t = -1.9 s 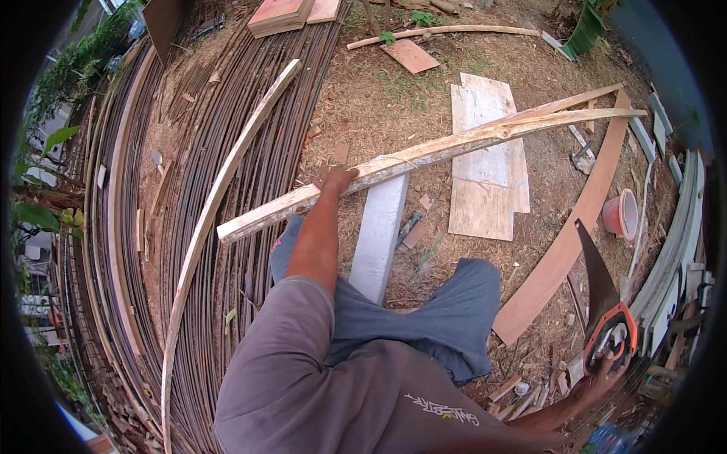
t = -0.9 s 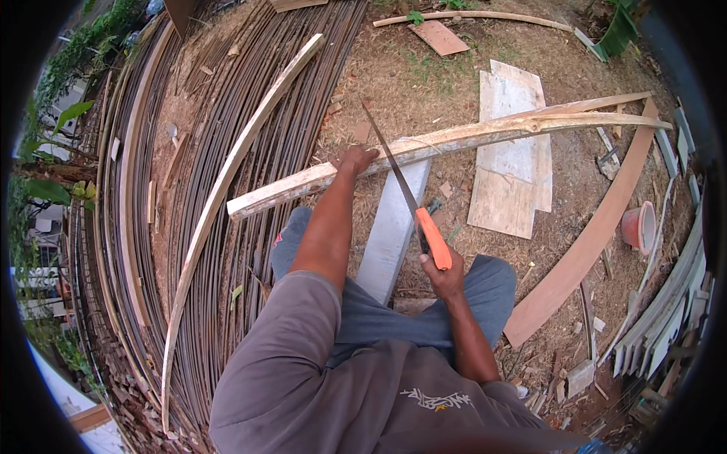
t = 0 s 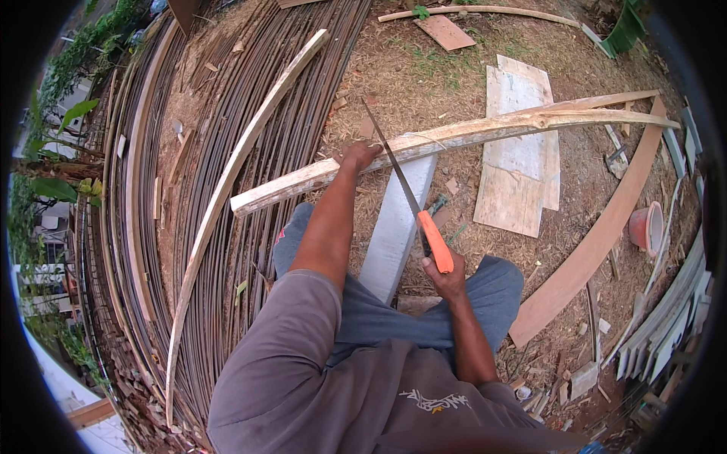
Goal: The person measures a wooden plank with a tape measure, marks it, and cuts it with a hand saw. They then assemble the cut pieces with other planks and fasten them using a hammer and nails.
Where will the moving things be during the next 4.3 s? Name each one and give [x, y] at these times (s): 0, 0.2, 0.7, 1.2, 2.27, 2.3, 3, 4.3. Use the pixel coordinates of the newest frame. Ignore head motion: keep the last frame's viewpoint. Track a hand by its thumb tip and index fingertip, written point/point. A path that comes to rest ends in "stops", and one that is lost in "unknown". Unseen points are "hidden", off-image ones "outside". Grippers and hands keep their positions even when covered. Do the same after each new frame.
hand saw with orange handle: [417, 209] [415, 212] [437, 257] [438, 261] [416, 206] [424, 227] [435, 250] [431, 277]
long pale rough wooden plank: [477, 132] [478, 132] [476, 132] [460, 135] [450, 136] [448, 137] [447, 136] [467, 132]
left hand: [381, 150]/[368, 148] [379, 145]/[369, 146] [380, 145]/[370, 151] [382, 142]/[371, 148] [363, 177]/[358, 153] [363, 177]/[358, 153] [365, 178]/[360, 154] [361, 180]/[354, 158]
right hand: [423, 261]/[429, 258] [419, 262]/[425, 262] [442, 306]/[448, 306] [444, 307]/[450, 306] [428, 257]/[433, 264] [436, 284]/[439, 286] [446, 301]/[461, 271] [431, 323]/[448, 287]

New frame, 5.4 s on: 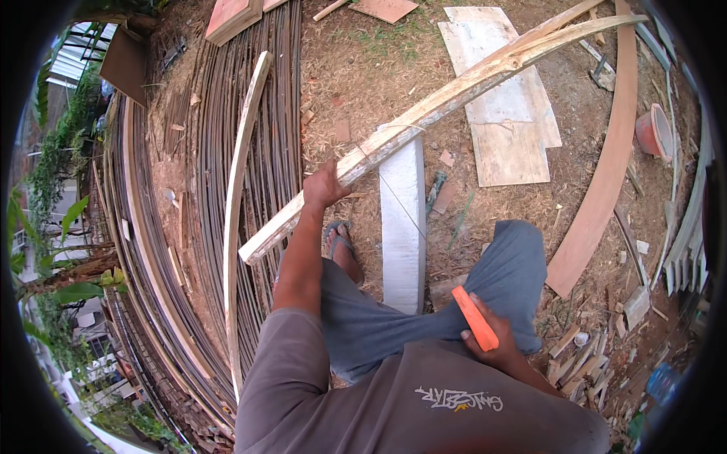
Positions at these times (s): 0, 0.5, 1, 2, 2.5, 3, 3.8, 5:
hand saw with orange handle: [452, 284] [434, 247] [400, 197] [380, 170] [418, 227] [452, 288] [377, 168] [368, 161]
right hand: [458, 325]/[466, 282] [446, 298]/[454, 256] [415, 248]/[421, 208] [392, 212]/[396, 175] [426, 264]/[431, 223] [454, 321]/[462, 279] [389, 210]/[394, 174] [383, 201]/[386, 164]

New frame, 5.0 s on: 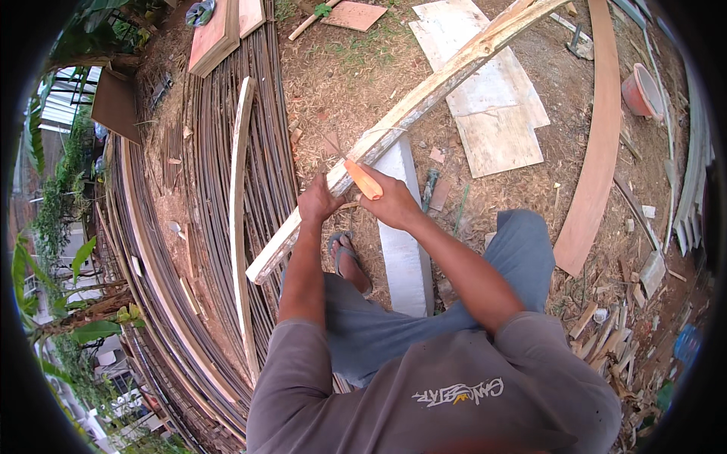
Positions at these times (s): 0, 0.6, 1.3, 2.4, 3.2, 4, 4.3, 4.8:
hand saw with orange handle: [353, 169] [350, 167] [356, 170] [354, 165] [403, 216] [447, 280] [355, 170] [359, 171]
right hand: [373, 206]/[372, 169] [366, 200]/[366, 165] [373, 207]/[374, 172] [372, 202]/[372, 170] [421, 260]/[421, 219] [457, 312]/[458, 269] [371, 208]/[372, 172] [375, 208]/[374, 174]

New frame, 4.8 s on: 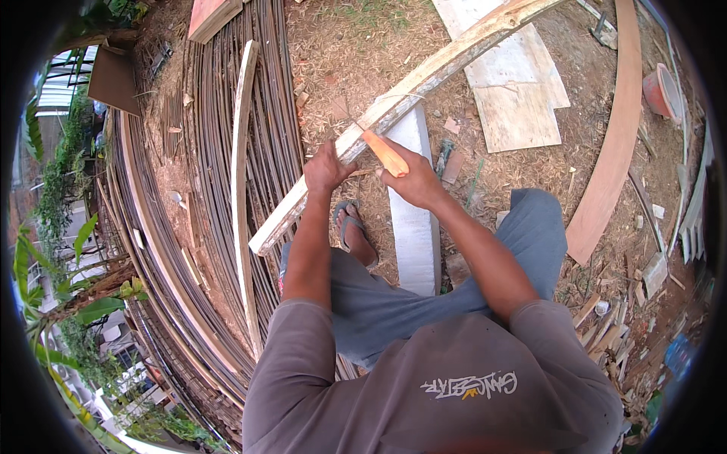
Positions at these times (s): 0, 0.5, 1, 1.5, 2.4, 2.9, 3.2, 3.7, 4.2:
hand saw with orange handle: [373, 140] [425, 196] [463, 261] [455, 244] [381, 152] [435, 212] [397, 168] [364, 137] [399, 166]
right hand: [388, 180]/[389, 143] [436, 233]/[437, 191] [471, 298]/[475, 250] [461, 286]/[467, 237] [417, 215]/[418, 174] [443, 251]/[446, 206] [412, 215]/[415, 172] [379, 174]/[381, 140] [419, 209]/[420, 171]

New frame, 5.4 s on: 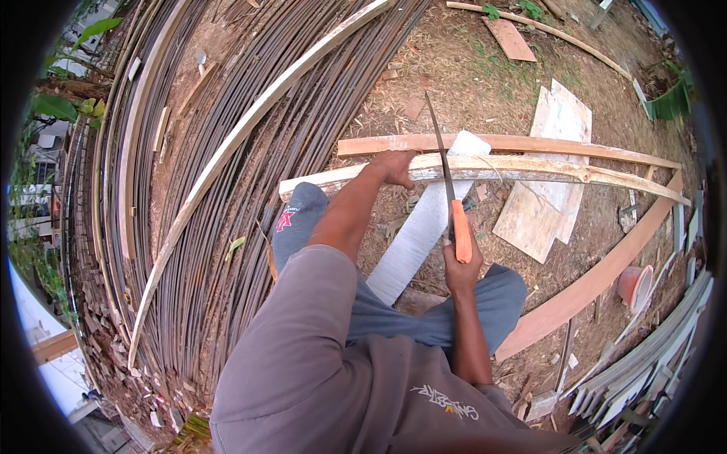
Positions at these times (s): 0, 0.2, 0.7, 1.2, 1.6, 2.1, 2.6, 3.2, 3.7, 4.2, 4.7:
hand saw with orange handle: [453, 201] [451, 173] [460, 246] [464, 226] [539, 294] [505, 288] [516, 291] [512, 295] stops
long pale rough wooden plank: [511, 167] [514, 144] [530, 143] [561, 150] stops
short pale wood offcut: hidden hidden [353, 153] [315, 155] [311, 148] [329, 140] stops
left hand: [410, 186]/[407, 161] [409, 157]/[405, 133] [409, 157]/[401, 132] [367, 143]/[356, 116] [389, 120]/[377, 84] [430, 228]/[445, 194] [427, 236]/[451, 212] [305, 255]/[332, 229] [255, 120]/[275, 119] [313, 13]/[315, 23] outside
right hand: [449, 240]/[464, 214] [447, 212]/[464, 188] [455, 286]/[476, 256] [467, 283]/[489, 255] [532, 309]/[558, 301] [474, 313]/[484, 305] [507, 311]/[508, 306] [458, 316]/[480, 309] [591, 65]/[611, 96] [512, 48]/[517, 77] [590, 55]/[585, 80]

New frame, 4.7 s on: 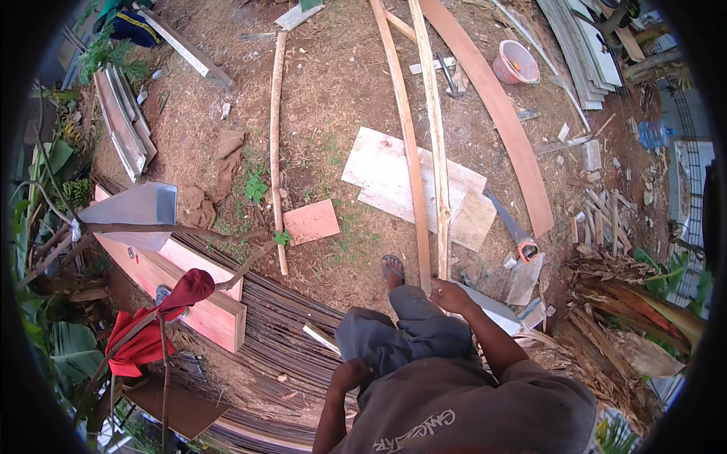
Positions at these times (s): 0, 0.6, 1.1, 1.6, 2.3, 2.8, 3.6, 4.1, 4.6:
long pale rough wooden plank: [437, 142] [437, 142] [437, 142] [437, 142] [437, 142] [437, 142] [420, 89] [398, 82] [381, 79]
left hand: [374, 371]/[364, 369] [312, 305]/[305, 305] [317, 207]/[311, 209] [293, 131]/[287, 133] [375, 93]/[387, 89] [391, 101]/[410, 99] [413, 64]/[420, 73] [395, 58]/[402, 65] [377, 67]/[388, 80]
right hand: [428, 297]/[433, 282] [394, 292]/[397, 293] [363, 229]/[361, 236] [309, 159]/[307, 166] [399, 191]/[419, 183] [408, 199]/[421, 199] [414, 189]/[432, 187] [384, 195]/[406, 191] [367, 206]/[381, 208]

